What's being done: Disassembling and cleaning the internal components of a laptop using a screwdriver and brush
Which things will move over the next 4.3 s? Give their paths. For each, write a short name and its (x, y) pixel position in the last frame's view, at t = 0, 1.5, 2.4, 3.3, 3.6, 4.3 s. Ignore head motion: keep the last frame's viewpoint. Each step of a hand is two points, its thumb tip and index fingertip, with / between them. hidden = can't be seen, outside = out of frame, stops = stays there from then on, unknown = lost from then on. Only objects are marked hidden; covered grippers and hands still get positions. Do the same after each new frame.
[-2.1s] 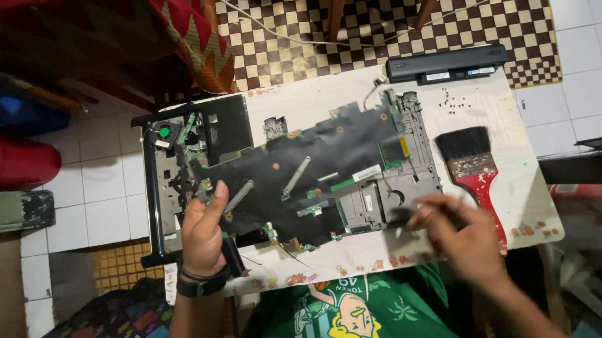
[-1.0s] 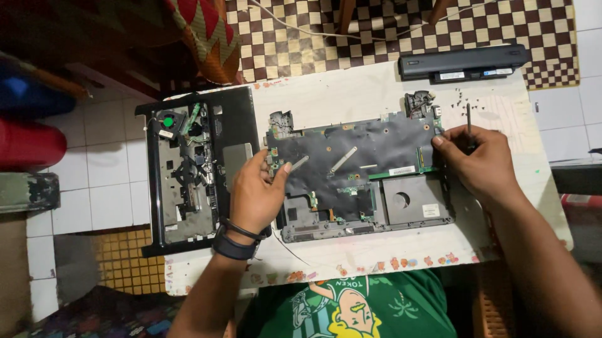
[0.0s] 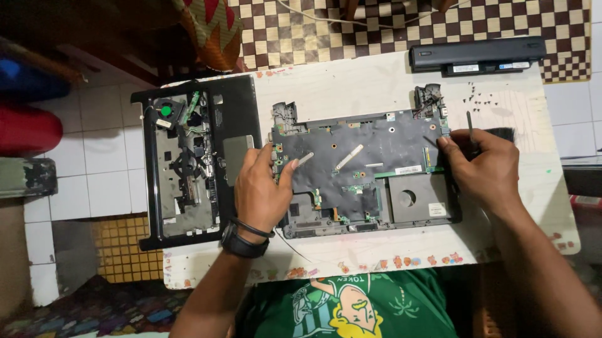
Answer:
black-covered laptop motherboard: (357, 161) (357, 164) (362, 165) (358, 162) (359, 162) (374, 160)
black-handled screwdriver: (472, 141) (469, 142) (477, 143) (467, 143) (468, 144) (497, 99)
left hand: (293, 162)/(272, 145) (295, 165)/(273, 147) (300, 164)/(277, 146) (297, 163)/(277, 148) (298, 163)/(279, 150) (402, 148)/(399, 126)
right hand: (443, 140)/(448, 139) (443, 143)/(450, 140) (450, 143)/(455, 141) (445, 141)/(453, 137) (445, 142)/(452, 139) (464, 97)/(465, 94)

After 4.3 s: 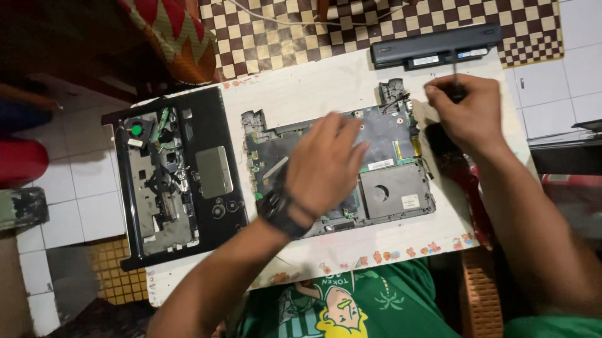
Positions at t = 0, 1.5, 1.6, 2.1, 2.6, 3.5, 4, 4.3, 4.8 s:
black-handled screwdriver: (456, 88) (433, 97) (432, 98) (437, 97) (433, 90) hidden hidden hidden hidden
left hand: (366, 145)/(360, 124) (395, 98)/(397, 105) (394, 99)/(397, 105) (385, 105)/(400, 102) (386, 109)/(400, 98) (380, 109)/(399, 97) (376, 110)/(399, 97) stops
right hand: (426, 89)/(426, 87) (418, 105)/(409, 96) (418, 105)/(409, 97) (420, 101)/(411, 86) (425, 96)/(422, 73) (425, 124)/(412, 101) stops

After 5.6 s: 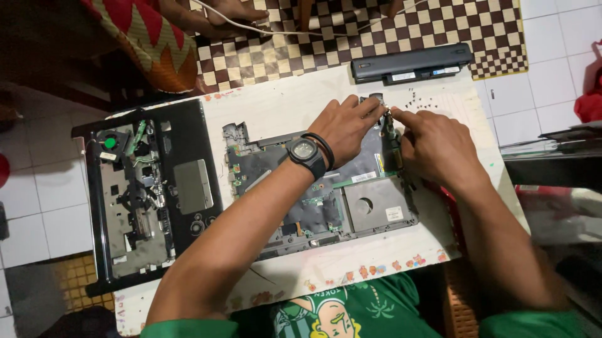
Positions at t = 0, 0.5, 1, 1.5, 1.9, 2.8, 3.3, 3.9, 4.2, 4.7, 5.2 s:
black-handled screwdriver: hidden hidden hidden (431, 109) (442, 110) (502, 145) (503, 146) (500, 149) (498, 143) (410, 100) (407, 94)
left hand: (359, 125)/(382, 110) (360, 124)/(382, 111) (363, 123)/(384, 109) (334, 170)/(345, 142) (321, 301)/(321, 249) (313, 309)/(311, 262) (310, 307)/(311, 263) (310, 304)/(310, 263) stops
right hand: (409, 138)/(395, 116) (406, 131)/(393, 109) (412, 121)/(400, 99) (426, 111)/(431, 73) (440, 116)/(440, 79) (493, 145)/(498, 133) (489, 146)/(497, 152) (486, 146)/(492, 148) (481, 140)/(494, 123) (393, 107)/(394, 103) (388, 109)/(395, 110)

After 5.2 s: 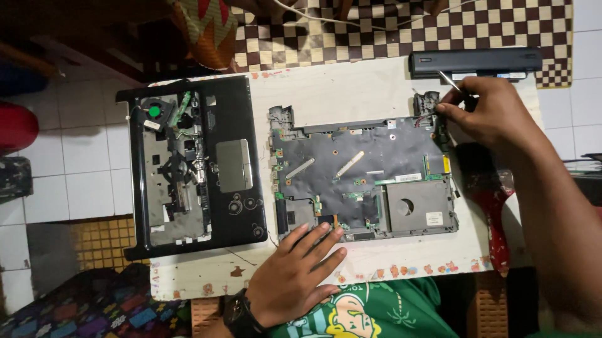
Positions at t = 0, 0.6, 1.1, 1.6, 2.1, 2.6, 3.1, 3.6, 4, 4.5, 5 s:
black-handled screwdriver: (463, 94) (464, 94) (462, 96) (461, 97) (449, 93) (437, 94) (449, 94) (479, 134) (511, 189) (478, 179) (481, 179)
left hand: (339, 290)/(345, 252) (339, 290)/(346, 251) (339, 291)/(346, 251) (340, 291)/(346, 253) (340, 292)/(346, 253) (339, 292)/(344, 254) (340, 292)/(346, 253) (339, 292)/(346, 252) (337, 292)/(341, 254) (334, 295)/(336, 256) (330, 287)/(332, 251)
right hand: (439, 107)/(446, 110) (436, 107)/(446, 112) (439, 105)/(448, 114) (440, 102)/(447, 115) (439, 107)/(441, 114) (442, 110)/(446, 115) (437, 105)/(449, 115) (458, 138)/(469, 147) (482, 186)/(480, 180) (460, 183)/(466, 177) (466, 184)/(466, 179)

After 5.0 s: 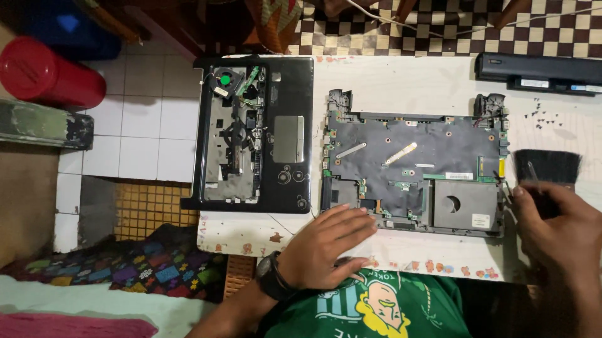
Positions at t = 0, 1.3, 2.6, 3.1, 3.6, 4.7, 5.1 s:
black-handled screwdriver: (538, 188) hidden hidden (404, 192) (409, 160) (509, 239) (514, 256)
red-handled paintbrush: (551, 186) (563, 144) (410, 162) (363, 178) (365, 141) (464, 204) (467, 222)
left hand: (370, 263)/(375, 230) (380, 268)/(374, 217) (380, 265)/(371, 216) (378, 264)/(371, 217) (375, 264)/(369, 217) (364, 245)/(357, 236) (365, 246)/(358, 236)
right hand: (520, 191)/(521, 187) (556, 179)/(570, 158) (457, 200)/(430, 176) (413, 197)/(387, 175) (412, 179)/(391, 153) (507, 261)/(476, 228) (514, 269)/(482, 232)

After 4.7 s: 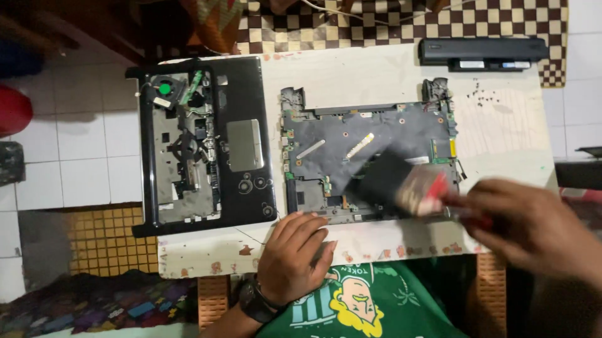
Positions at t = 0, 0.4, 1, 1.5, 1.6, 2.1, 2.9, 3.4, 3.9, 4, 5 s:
black-handled screwdriver: (468, 215) (475, 230) (480, 251) (508, 224) (497, 264) (511, 240) (540, 243) (532, 284) (509, 269) (502, 261) (449, 196)
red-handled paintbrush: (423, 191) (425, 207) (437, 232) (471, 189) (444, 238) (471, 208) (486, 205) (454, 255) (451, 237) (453, 217) (401, 164)
right hand: (468, 236)/(438, 209) (475, 242)/(444, 212) (491, 260)/(458, 230) (504, 248)/(480, 216) (502, 264)/(469, 236) (510, 254)/(492, 227) (531, 265)/(499, 230) (514, 281)/(479, 247) (504, 269)/(472, 236) (501, 257)/(470, 223) (439, 220)/(410, 190)

